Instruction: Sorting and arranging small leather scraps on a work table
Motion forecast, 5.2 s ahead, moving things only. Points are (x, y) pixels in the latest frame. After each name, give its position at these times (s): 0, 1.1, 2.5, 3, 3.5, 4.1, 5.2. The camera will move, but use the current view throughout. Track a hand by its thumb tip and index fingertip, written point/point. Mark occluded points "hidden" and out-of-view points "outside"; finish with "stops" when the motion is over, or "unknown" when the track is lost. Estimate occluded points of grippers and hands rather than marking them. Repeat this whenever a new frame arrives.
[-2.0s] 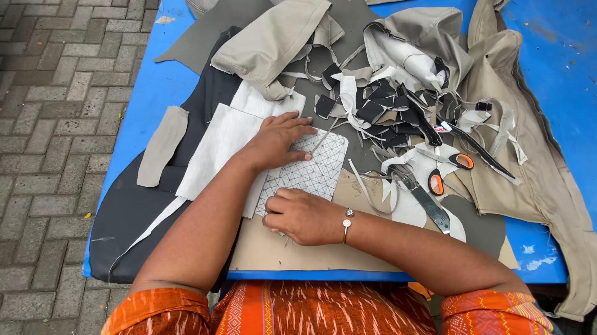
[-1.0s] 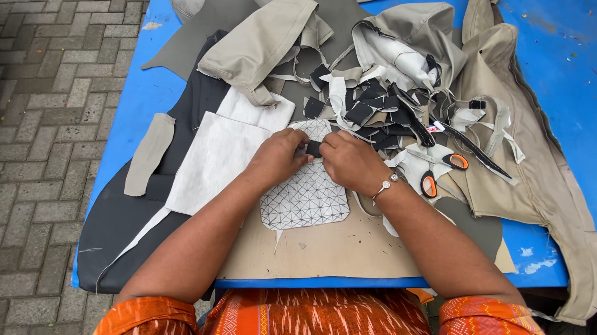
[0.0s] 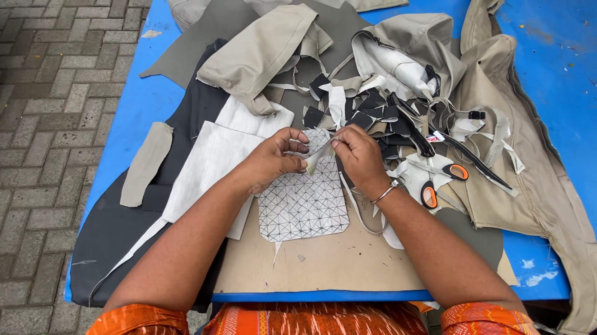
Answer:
small black leather scrap: (322, 147) (315, 153) (312, 150) (307, 143) (304, 138) (292, 153) (302, 140)
pale leather scrap with yellowish glued edge: (312, 162) (309, 171) (312, 160) (308, 149) (306, 151) (281, 167) (279, 166)
left hand: (306, 165)/(306, 142) (305, 166)/(309, 157) (304, 150)/(310, 145) (291, 133)/(300, 130) (299, 144)/(296, 139) (288, 143)/(285, 143) (293, 137)/(294, 131)
right hand: (335, 141)/(338, 147) (316, 153)/(313, 145) (322, 155)/(319, 154) (318, 154)/(316, 144) (317, 146)/(306, 135) (293, 161)/(290, 156) (311, 134)/(311, 131)

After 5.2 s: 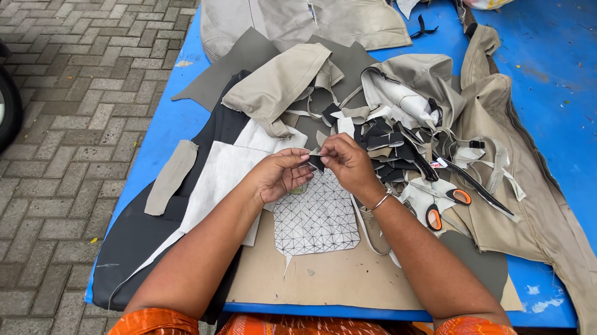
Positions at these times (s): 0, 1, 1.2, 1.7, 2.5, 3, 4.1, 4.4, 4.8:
light grey rectangular leather scrap: hidden hidden hidden (328, 141) (324, 140) (306, 139) (300, 164) (303, 166) (305, 165)
curved white and grey leather offcuts: hidden hidden hidden hidden hidden (315, 131) (318, 153) (326, 153) (322, 157)
left hand: (308, 158)/(308, 153) (294, 145)/(295, 149) (294, 142)/(296, 145) (266, 121)/(297, 132) (302, 181)/(304, 169) (302, 141)/(291, 128) (291, 172)/(298, 162) (296, 178)/(300, 167) (303, 181)/(305, 170)
right hand: (325, 156)/(324, 153) (323, 162)/(321, 161) (318, 168)/(315, 168) (309, 168)/(306, 167) (326, 146)/(324, 132) (325, 158)/(314, 141) (330, 173)/(323, 157) (345, 149)/(338, 147) (335, 171)/(332, 167)

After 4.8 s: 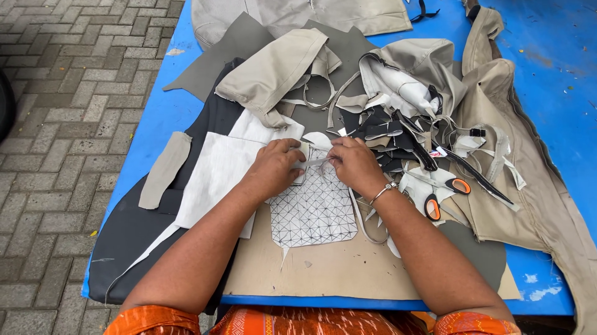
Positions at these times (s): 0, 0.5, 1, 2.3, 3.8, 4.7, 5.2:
small white glue tube with red label: (437, 153) (437, 153) (437, 153) (437, 153) (439, 136) (314, 145) (310, 136)
light grey rectangular leather scrap: (302, 155) (305, 154) (301, 168) (305, 156) (304, 159) (298, 154) (298, 155)
curved white and grey leather offcuts: (319, 147) (326, 131) (316, 136) (315, 128) stops
left hand: (301, 172)/(302, 161) (300, 170)/(302, 161) (310, 144)/(303, 152) (301, 164)/(302, 156) (293, 160)/(300, 149) (292, 167)/(295, 156) (292, 175)/(294, 160)
right hand: (333, 161)/(330, 157) (357, 129)/(357, 124) (320, 154)/(319, 151) (371, 142)/(369, 137) (447, 143)/(449, 137) (307, 150)/(307, 142) (306, 137)/(305, 131)

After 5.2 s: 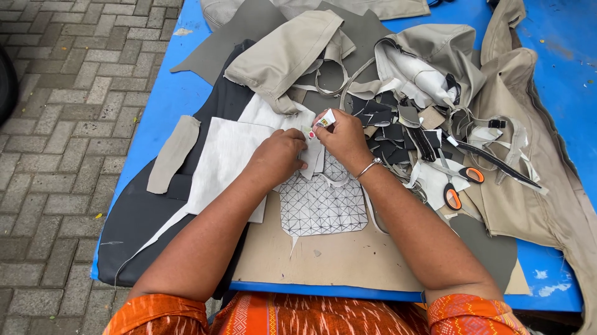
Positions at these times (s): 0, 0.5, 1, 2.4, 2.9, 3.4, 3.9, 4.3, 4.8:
right hand: (316, 125)/(316, 118) (314, 126)/(314, 122) (317, 129)/(317, 125) (318, 132)/(318, 127) (317, 131)/(316, 127) (322, 133)/(322, 129) (314, 133)/(314, 128) (326, 133)/(324, 129) (318, 131)/(317, 127)

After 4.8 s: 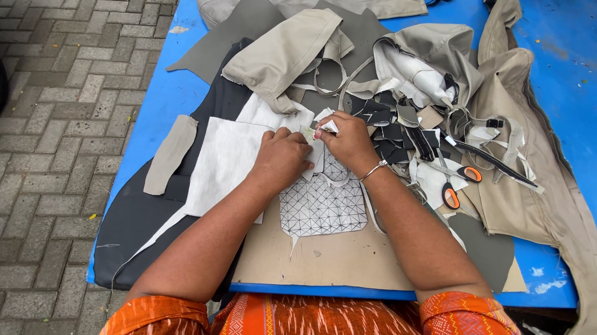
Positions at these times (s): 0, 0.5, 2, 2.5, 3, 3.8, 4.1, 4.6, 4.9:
small white glue tube with red label: (327, 128) (351, 112) (412, 98) (350, 135) (362, 133) (349, 138) stops
light grey angular leather scrap: hidden hidden (343, 126) (317, 147) (336, 158) stops
left hand: (309, 166)/(309, 151) (305, 157)/(305, 141) (335, 120)/(336, 116) (312, 153)/(313, 147) (332, 178)/(334, 170) stops
right hand: (318, 131)/(317, 126) (342, 112)/(342, 108) (396, 104)/(397, 95) (336, 144)/(335, 140) (347, 135)/(350, 128) (343, 138)/(344, 136) stops

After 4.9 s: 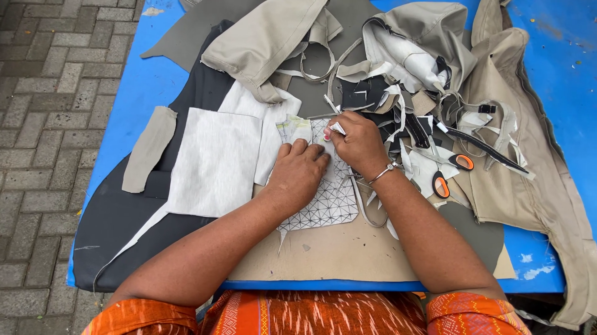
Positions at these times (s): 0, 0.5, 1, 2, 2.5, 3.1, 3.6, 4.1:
small white glue tube with red label: (335, 129) (337, 131) (336, 131) (340, 130) (363, 115) (381, 120) (415, 127) hidden
light grey angular leather scrap: (326, 148) (327, 147) (327, 147) (326, 145) (326, 143) (300, 130) stops
left hand: (320, 172)/(326, 158) (320, 171)/(327, 158) (321, 171)/(327, 158) (321, 171)/(326, 156) (325, 153)/(324, 147) (312, 168)/(306, 146) (308, 164)/(308, 144) (317, 166)/(318, 148)
right hand: (329, 129)/(328, 127) (331, 130)/(330, 127) (327, 129)/(327, 128) (333, 130)/(333, 129) (356, 109)/(357, 111) (376, 123)/(373, 119) (414, 137)/(416, 122) (382, 112)/(373, 100)

